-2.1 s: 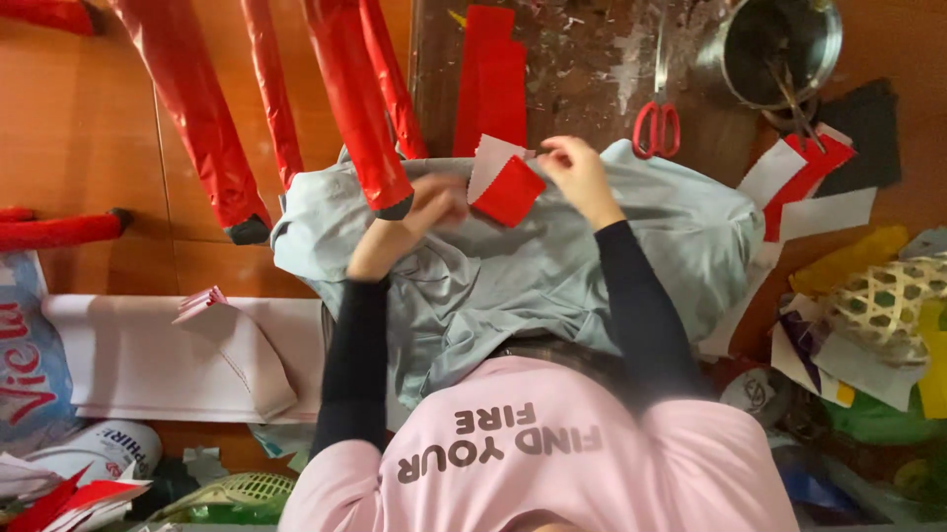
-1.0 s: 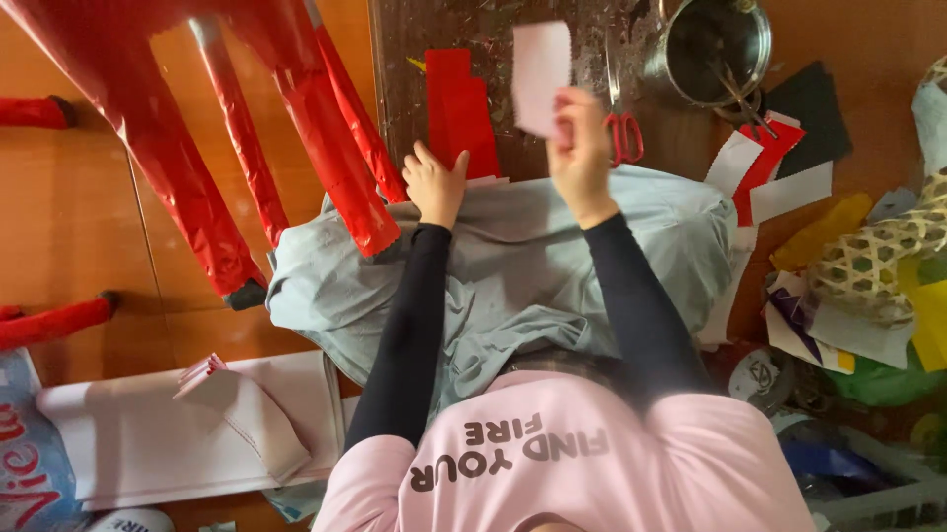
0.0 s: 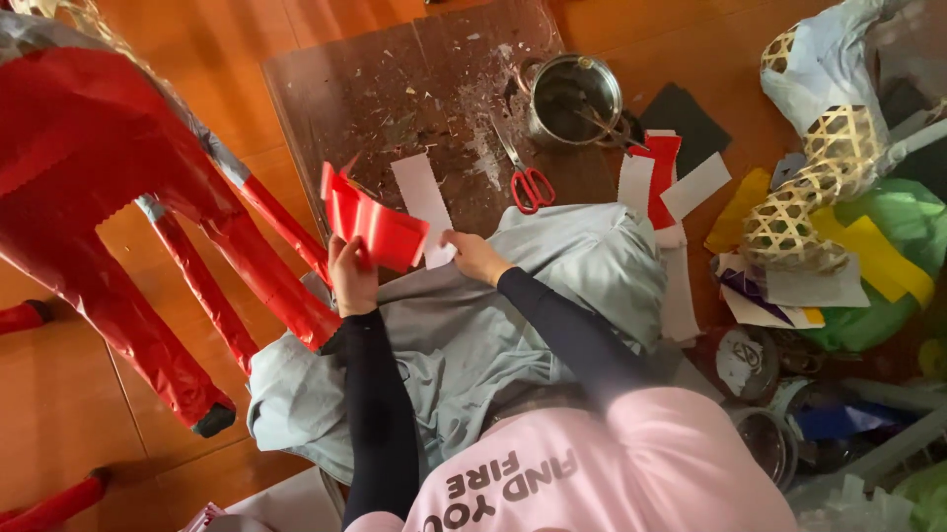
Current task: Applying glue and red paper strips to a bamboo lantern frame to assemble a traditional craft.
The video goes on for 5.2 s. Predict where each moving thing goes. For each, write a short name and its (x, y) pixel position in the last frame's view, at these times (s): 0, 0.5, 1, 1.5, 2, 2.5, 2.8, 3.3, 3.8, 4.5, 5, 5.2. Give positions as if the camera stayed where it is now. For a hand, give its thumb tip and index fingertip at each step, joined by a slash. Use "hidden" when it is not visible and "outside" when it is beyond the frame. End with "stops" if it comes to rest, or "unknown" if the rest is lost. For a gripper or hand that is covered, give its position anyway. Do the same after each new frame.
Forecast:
thin glue stick: (604, 127) (604, 127) (604, 127) (592, 91) (548, 124) (404, 198) (371, 190) (426, 267) (409, 212) (391, 182) (409, 221) (432, 277)
red paper strip with white back: (422, 199) (448, 240) (448, 240) (448, 240) (448, 240) hidden hidden hidden hidden hidden hidden hidden
red paper strip with white back: (373, 225) (411, 256) (415, 218) (398, 209) (384, 214) (389, 216) (386, 215) (389, 207) (389, 211) (393, 217) (384, 214) (382, 214)
red paper strip with white back: (382, 231) (421, 249) (432, 198) (428, 187) stops
left hand: (358, 240)/(351, 230) (371, 240)/(390, 223) (420, 244)/(415, 234) (411, 240)/(396, 236) (392, 239)/(396, 239) (405, 247)/(402, 238) (401, 248)/(404, 239) (401, 246)/(409, 240) (401, 249)/(413, 239) (403, 253)/(417, 243) (390, 243)/(401, 230) (392, 243)/(399, 229)
right hand: (456, 248)/(444, 246) (418, 233)/(406, 227) (503, 147)/(503, 134) (605, 133)/(602, 113) (557, 165)/(548, 159) (447, 216)/(431, 205) (411, 210)/(398, 201) (478, 285)/(463, 272) (461, 237)/(439, 216) (426, 211)/(410, 187) (460, 245)/(447, 234) (476, 297)/(462, 284)

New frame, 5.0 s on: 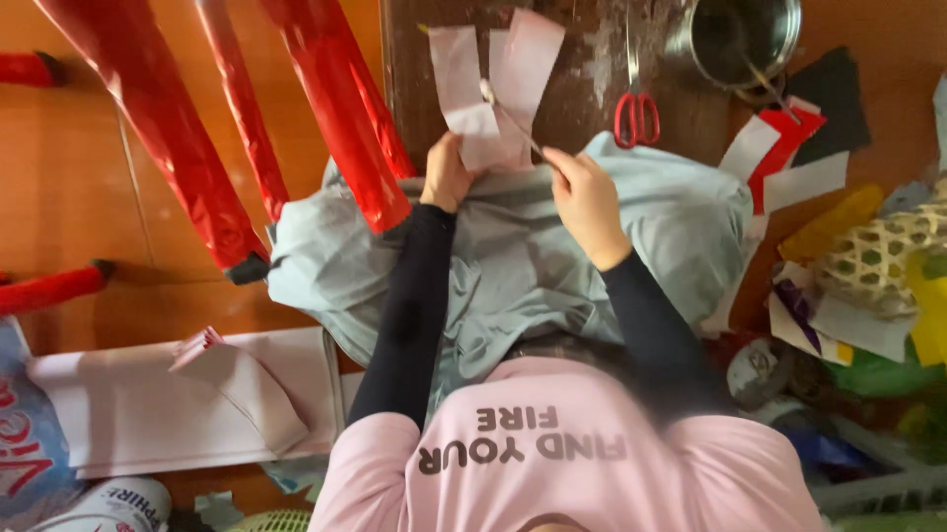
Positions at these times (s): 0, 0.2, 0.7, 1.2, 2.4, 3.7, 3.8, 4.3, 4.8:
red paper-covered bamboo horse frame: (200, 30) (200, 30) (200, 30) (200, 30) (200, 30) outside outside outside outside
thin glue stick: (513, 121) (510, 194) (640, 82) (755, 99) stops
red paper strip with white back: (465, 96) (464, 97) (465, 105) (505, 152) outside outside outside outside hidden
left hand: (461, 134)/(476, 123) (464, 135)/(476, 121) (463, 141)/(478, 125) (475, 158)/(500, 153) outside outside outside outside (202, 279)/(106, 183)
right hand: (556, 170)/(547, 151) (548, 232)/(538, 213) (661, 159)/(662, 133) (526, 187)/(512, 179) outside outside outside outside (354, 247)/(305, 127)

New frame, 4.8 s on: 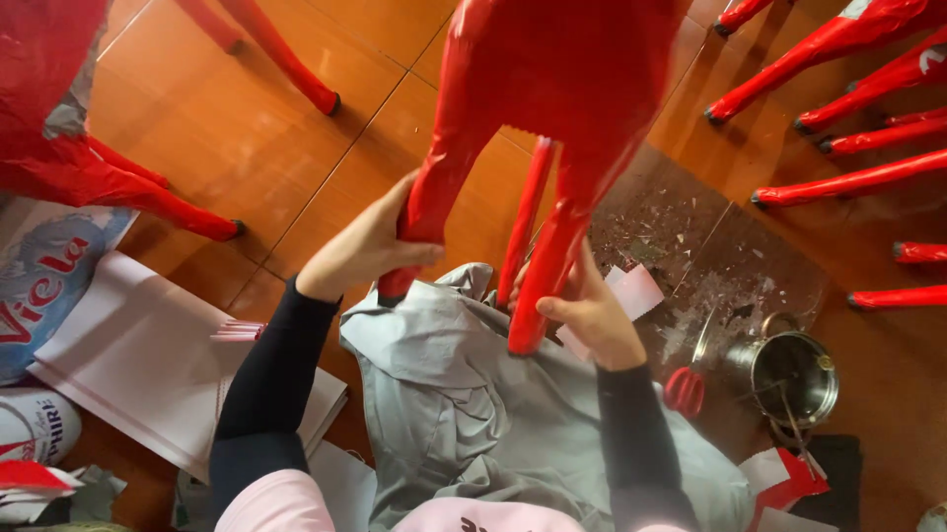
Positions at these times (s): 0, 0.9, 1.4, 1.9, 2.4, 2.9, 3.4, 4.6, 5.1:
red paper-covered bamboo horse frame: (555, 52) (485, 162) (474, 169) (461, 149) (493, 155) (490, 152) (536, 151) (602, 148) (602, 148)
thin glue stick: (790, 414) (790, 414) (790, 414) (790, 414) (790, 414) (790, 414) (790, 414) (790, 414) (784, 384)
left hand: (441, 254)/(441, 171) (465, 206)/(465, 187) (430, 215)/(430, 211) (528, 264)/(530, 252) (497, 143)/(476, 92) (493, 131)/(472, 89) (488, 183)/(460, 126) (593, 329)/(587, 308) (580, 312)/(575, 298)
right hand: (541, 303)/(552, 218) (511, 242)/(511, 241) (525, 246)/(542, 211) (548, 297)/(546, 308) (487, 226)/(507, 203) (488, 227)/(492, 217) (549, 316)/(555, 305) (622, 368)/(627, 361) (747, 366)/(746, 374)

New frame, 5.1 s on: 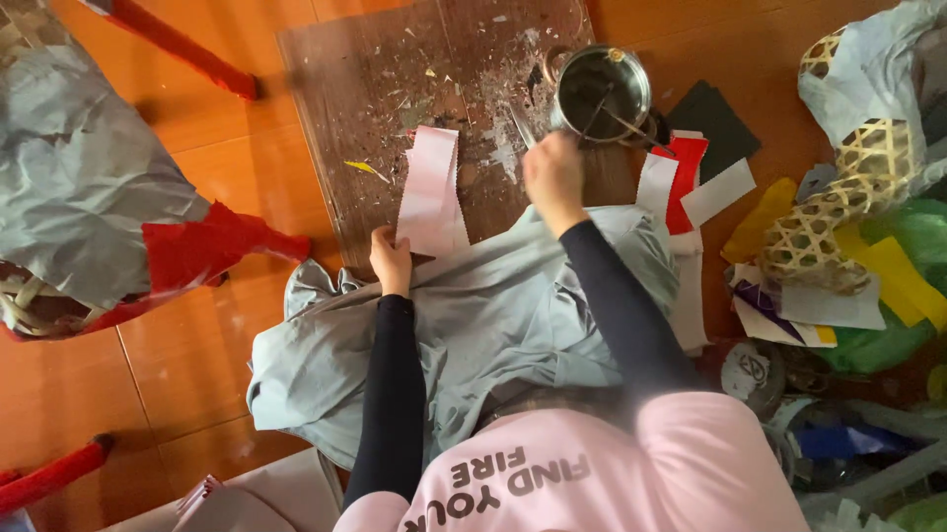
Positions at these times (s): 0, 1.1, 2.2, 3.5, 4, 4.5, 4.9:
thin glue stick: (589, 123) (547, 122) (400, 185) (364, 177) (363, 170) (404, 174) (401, 173)
red paper strip with white back: (428, 189) (378, 194) (386, 200) (383, 196) (384, 192) (383, 193) (385, 201)
left hand: (406, 236)/(392, 230) (386, 243)/(386, 225) (400, 233)/(406, 229) (396, 235)/(414, 226) (397, 231)/(413, 224) (394, 233)/(404, 225) (393, 236)/(404, 227)
right hand: (527, 156)/(533, 162) (557, 163)/(545, 167) (426, 221)/(415, 197) (404, 210)/(382, 186) (400, 207)/(380, 183) (442, 207)/(424, 190) (439, 204)/(418, 189)

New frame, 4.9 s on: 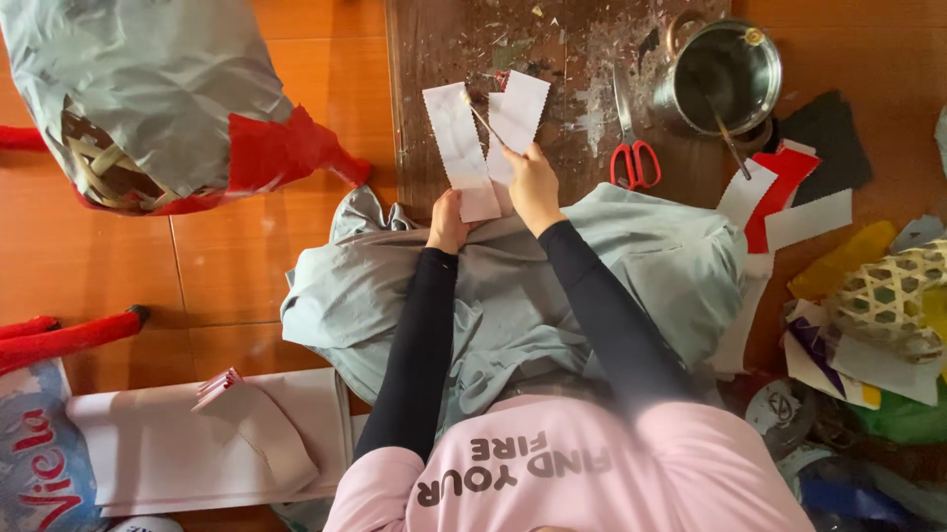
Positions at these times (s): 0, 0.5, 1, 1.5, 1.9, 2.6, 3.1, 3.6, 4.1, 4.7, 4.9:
thin glue stick: (485, 126) (653, 95) (716, 135) stops
red paper strip with white back: (460, 151) (459, 150) (460, 152) (463, 157) (460, 161) (450, 155) (461, 194) (307, 248) (162, 210) (171, 199) (173, 194)
left hand: (458, 190)/(471, 182) (461, 194)/(459, 200) (458, 192)/(465, 192) (456, 197)/(464, 195) (457, 201)/(455, 192) (462, 205)/(457, 200) (430, 218)/(430, 211) (212, 321)/(213, 314) (18, 248)/(47, 230) (10, 195)/(46, 178) (17, 187)/(55, 178)
right hand: (518, 169)/(501, 147) (641, 129)/(639, 115) (598, 167)/(589, 153) (505, 228)/(494, 218) (501, 221)/(495, 204) (491, 216)/(502, 198) (498, 169)/(495, 148) (412, 172)/(410, 164) (276, 173)/(279, 164) (246, 147)/(251, 149) (248, 133)/(252, 137)

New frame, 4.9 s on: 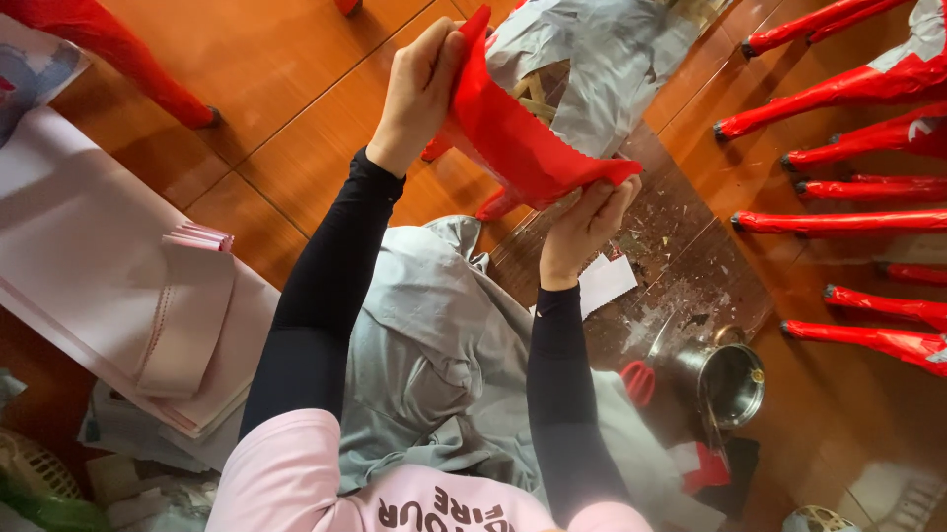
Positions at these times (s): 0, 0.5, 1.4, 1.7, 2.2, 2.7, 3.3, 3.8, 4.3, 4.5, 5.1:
thin glue stick: (717, 434) (717, 434) (717, 434) (717, 434) (717, 434) (717, 434) (714, 404) (715, 403) (690, 368) stops
red paper strip with white back: (521, 148) (525, 158) (538, 152) (544, 155) (538, 148) (548, 107) stops
red paper strip with white back: (607, 284) (607, 284) (607, 284) (607, 284) (607, 284) (604, 283) (582, 274) (581, 271) (574, 267) (571, 262) (567, 246)
left hand: (461, 32)/(472, 49) (484, 34)/(476, 57) (454, 41)/(470, 23) (488, 69)/(523, 35) (472, 54)/(513, 25) (496, 213)/(501, 211) (554, 301)/(544, 293) (554, 314)/(538, 300) (553, 300)/(548, 280) (553, 291)/(547, 281) (556, 273)/(560, 266)
right hand: (608, 179)/(597, 177) (613, 176)/(619, 162) (622, 190)/(666, 157) (599, 186)/(645, 139) (600, 178)/(642, 133) (572, 313)/(573, 312) (734, 437)/(739, 435) (702, 422)/(706, 419) (683, 410)/(685, 407) (679, 408)/(670, 398) (696, 412)/(689, 398)

